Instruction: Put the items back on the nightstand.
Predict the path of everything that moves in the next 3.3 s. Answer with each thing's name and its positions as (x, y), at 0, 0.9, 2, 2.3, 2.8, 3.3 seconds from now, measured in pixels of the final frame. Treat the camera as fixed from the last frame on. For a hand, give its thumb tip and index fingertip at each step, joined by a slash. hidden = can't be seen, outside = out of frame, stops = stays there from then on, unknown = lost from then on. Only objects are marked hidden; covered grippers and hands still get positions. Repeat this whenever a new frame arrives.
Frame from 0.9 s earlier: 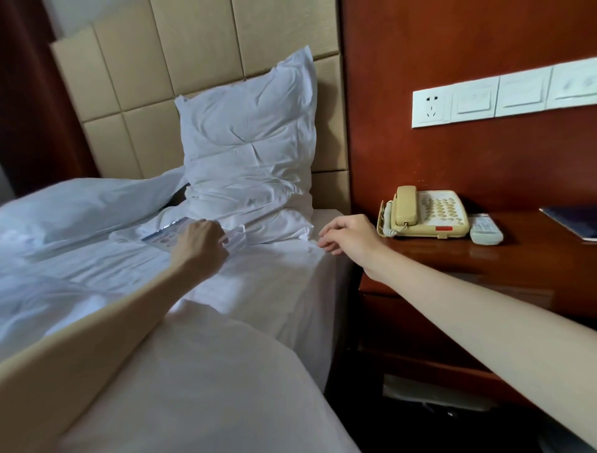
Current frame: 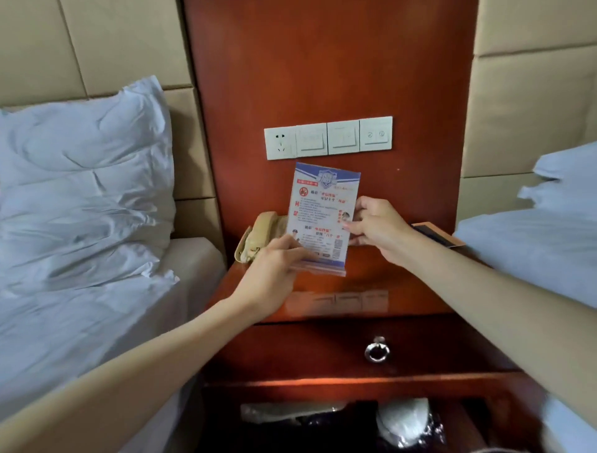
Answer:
acrylic sign stand with blue and white notice: (323, 218) (356, 219) (347, 209) stops
left hand: (289, 265)/(316, 255) (334, 225)/(334, 214) (327, 213)/(331, 212) (326, 212)/(330, 212) (328, 212)/(331, 211) (332, 204)/(327, 206)
right hand: (342, 224)/(342, 216) (372, 218)/(373, 214) (362, 206)/(360, 202) (362, 206)/(360, 200) (363, 205)/(362, 203) (367, 208)/(366, 208)

